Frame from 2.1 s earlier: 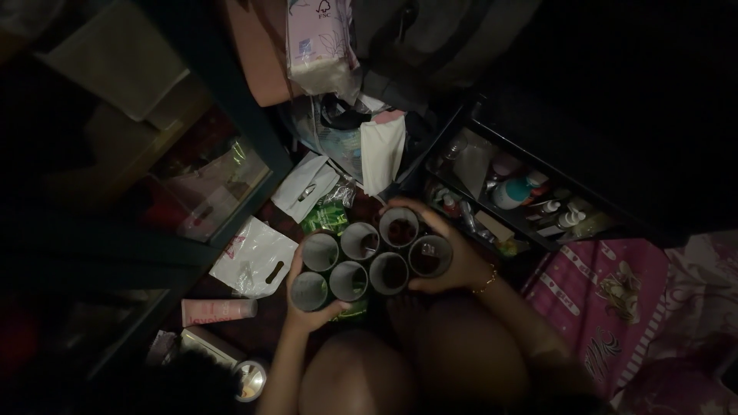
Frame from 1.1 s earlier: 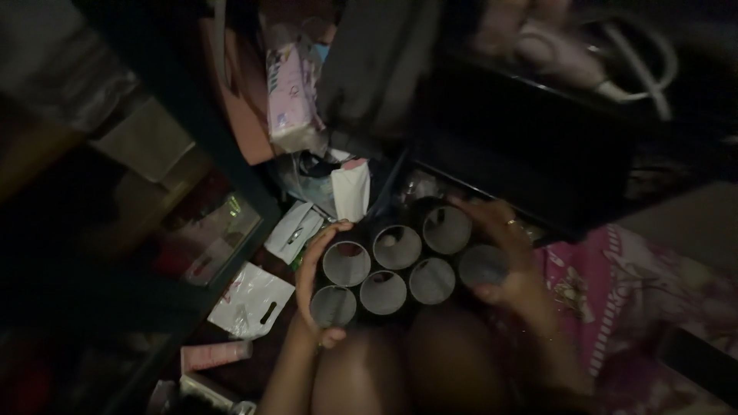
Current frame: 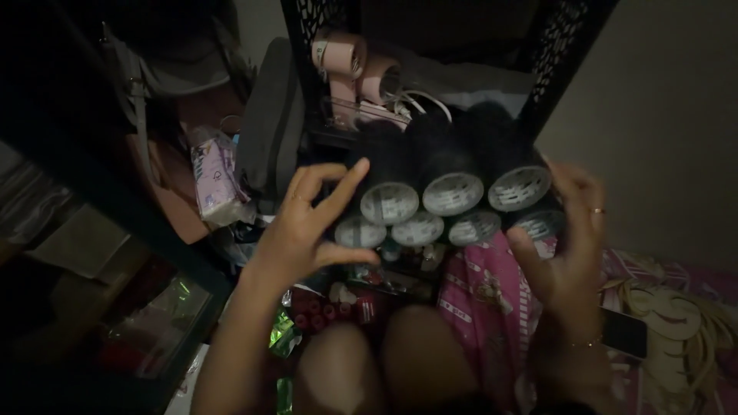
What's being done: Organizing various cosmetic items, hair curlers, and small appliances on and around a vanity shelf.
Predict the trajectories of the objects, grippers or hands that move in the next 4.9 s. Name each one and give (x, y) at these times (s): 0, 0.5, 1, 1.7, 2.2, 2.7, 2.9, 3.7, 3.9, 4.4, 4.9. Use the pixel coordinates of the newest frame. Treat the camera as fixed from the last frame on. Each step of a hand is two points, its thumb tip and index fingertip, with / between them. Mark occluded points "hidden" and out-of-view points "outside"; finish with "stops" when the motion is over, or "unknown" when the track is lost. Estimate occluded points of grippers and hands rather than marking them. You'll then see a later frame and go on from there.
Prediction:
bunch of large black hair rollers: (447, 190) (471, 90) (473, 60) (480, 30) (477, 28) (470, 32) (473, 27) (460, 5) (461, 2) (453, 3) (444, 3)
left hand: (376, 266)/(364, 164) (397, 130)/(392, 38) (407, 93)/(405, 6) (393, 45)/(407, 11) (411, 53)/outside (404, 46)/outside (417, 64)/(398, 30) (433, 77)/(416, 34) (432, 74)/(424, 27) (430, 72)/(414, 61) (432, 63)/(400, 64)
right hand: (505, 229)/(536, 170) (524, 151)/(571, 96) (512, 132)/(566, 67) (504, 85)/(541, 58) (503, 76)/(508, 74) (495, 79)/(500, 71) (481, 83)/(502, 74) (443, 103)/(480, 47) (443, 97)/(475, 48) (444, 96)/(471, 58) (445, 92)/(462, 70)

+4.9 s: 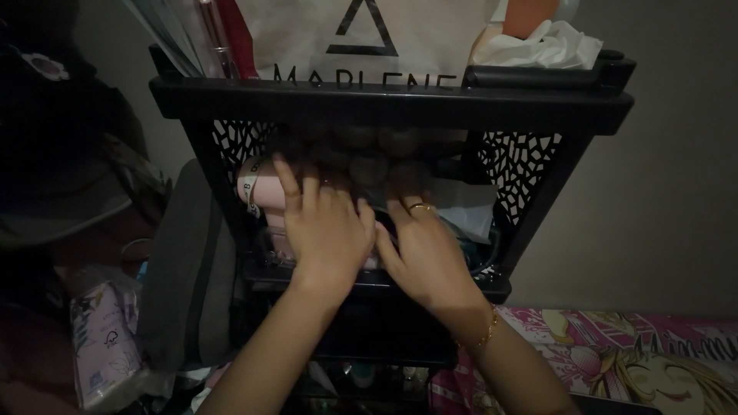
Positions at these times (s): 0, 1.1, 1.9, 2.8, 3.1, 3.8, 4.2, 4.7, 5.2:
bunch of large black hair rollers: (363, 150) (351, 142) (347, 140) (343, 147) (343, 147) hidden hidden hidden hidden
left hand: (362, 199)/(329, 199) (367, 199)/(337, 184) (358, 184)/(338, 160) (361, 208)/(331, 192) (350, 268)/(328, 228) outside/(223, 377) outside outside outside
right hand: (380, 228)/(393, 201) (382, 222)/(386, 188) (370, 211)/(388, 200) (373, 229)/(378, 204) (365, 284)/(363, 241) outside/(231, 384) outside outside outside

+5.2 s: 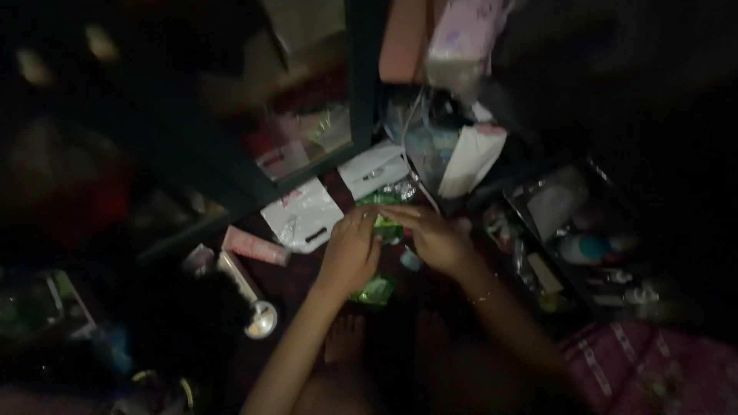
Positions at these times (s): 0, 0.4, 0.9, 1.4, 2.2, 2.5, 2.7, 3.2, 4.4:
small pink hair roller: hidden hidden hidden (391, 242) (350, 229) (354, 232) (363, 235) (380, 248) (335, 239)
small pink hair roller: hidden (429, 262) (429, 262) (429, 262) (428, 266) (427, 266) (428, 267) (396, 260) (354, 241)
left hand: (377, 238)/(375, 207) (386, 261)/(385, 233) (392, 264)/(394, 239) (401, 251)/(403, 229) (364, 233)/(355, 218) (365, 237)/(357, 219) (373, 244)/(364, 219) (388, 253)/(391, 233) (361, 243)/(353, 230)
right hand: (413, 226)/(383, 212) (438, 242)/(431, 234) (451, 257)/(448, 248) (442, 259)/(444, 242) (425, 271)/(425, 262) (424, 270)/(424, 265) (423, 273)/(422, 256) (399, 267)/(408, 235) (428, 250)/(431, 234)

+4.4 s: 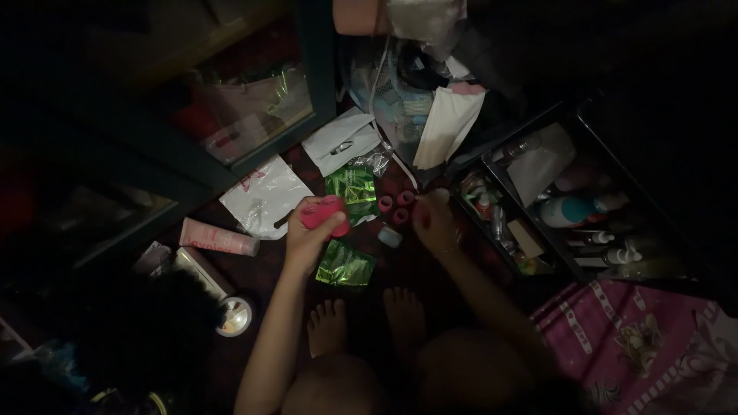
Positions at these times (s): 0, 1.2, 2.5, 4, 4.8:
small pink hair roller: (314, 214) (333, 222) (299, 219) (292, 230) (307, 225)
small pink hair roller: (334, 214) (353, 217) (316, 210) (310, 219) hidden
small pink hair roller: (420, 213) (374, 218) (338, 206) (334, 218) (348, 217)
small pink hair roller: (401, 216) hidden (398, 207) hidden (342, 240)
small pink hair roller: (406, 198) (406, 198) hidden (413, 204) (384, 216)
left hand: (342, 216)/(333, 203) (366, 230)/(359, 207) (331, 214)/(321, 197) (323, 229)/(313, 206) (338, 225)/(330, 204)
right hand: (414, 217)/(416, 201) (380, 229)/(381, 201) (399, 218)/(400, 197) (415, 209)/(410, 204) (385, 225)/(388, 183)

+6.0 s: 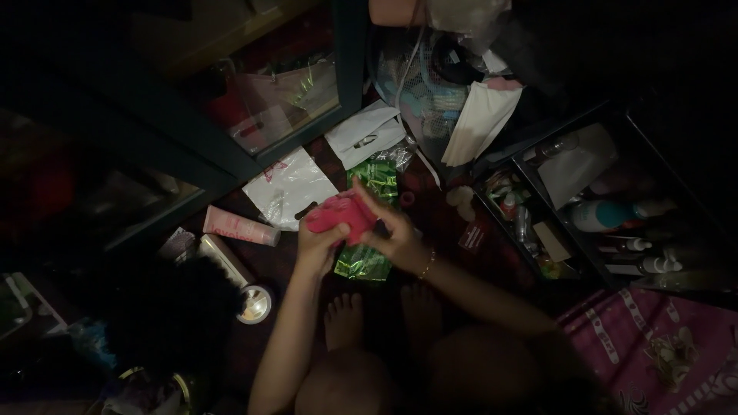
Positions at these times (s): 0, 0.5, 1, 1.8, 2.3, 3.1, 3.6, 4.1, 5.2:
small pink hair roller: hidden (351, 235) (351, 235) (351, 235) (351, 235) (360, 241) (354, 203) (387, 200) (374, 182)
small pink hair roller: (359, 218) (332, 205) (340, 201) hidden hidden hidden hidden hidden hidden
small pink hair roller: (407, 199) (398, 198) (395, 198) (358, 198) (340, 197) hidden hidden hidden hidden
left hand: (347, 225)/(343, 201) (313, 225)/(307, 198) (331, 216)/(317, 190) (326, 225)/(336, 190) (317, 219)/(312, 189) (270, 227)/(274, 193) (318, 242)/(308, 196) (353, 240)/(339, 184) (326, 230)/(316, 169)
right hand: (355, 238)/(356, 185) (399, 209)/(391, 196) (400, 200)/(400, 179) (343, 243)/(340, 216) (371, 212)/(365, 188) (364, 247)/(359, 230) (360, 218)/(366, 185) (396, 214)/(398, 192) (394, 223)/(396, 218)

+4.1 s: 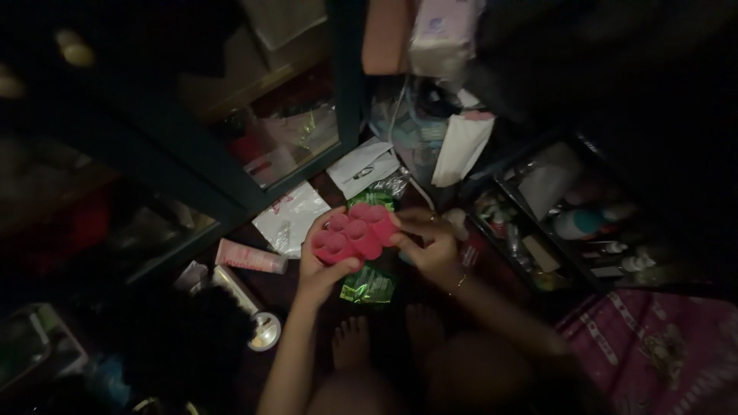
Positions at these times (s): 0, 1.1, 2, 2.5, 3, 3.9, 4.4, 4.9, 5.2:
small pink hair roller: (383, 224) (371, 207) (372, 208) (366, 210) (368, 212) (370, 224) (333, 214) (364, 225) (377, 229)
left hand: (354, 261)/(340, 211) (330, 250)/(319, 198) (333, 248)/(320, 200) (326, 249)/(314, 203) (324, 251)/(318, 204) (317, 253)/(334, 210) (285, 255)/(293, 207) (312, 257)/(321, 210) (324, 258)/(333, 212)
right hand: (393, 237)/(394, 216) (391, 246)/(393, 241) (397, 237)/(392, 221) (434, 216)/(436, 227) (400, 234)/(412, 180) (395, 240)/(395, 239) (434, 216)/(427, 210) (387, 235)/(385, 205) (381, 248)/(375, 217)

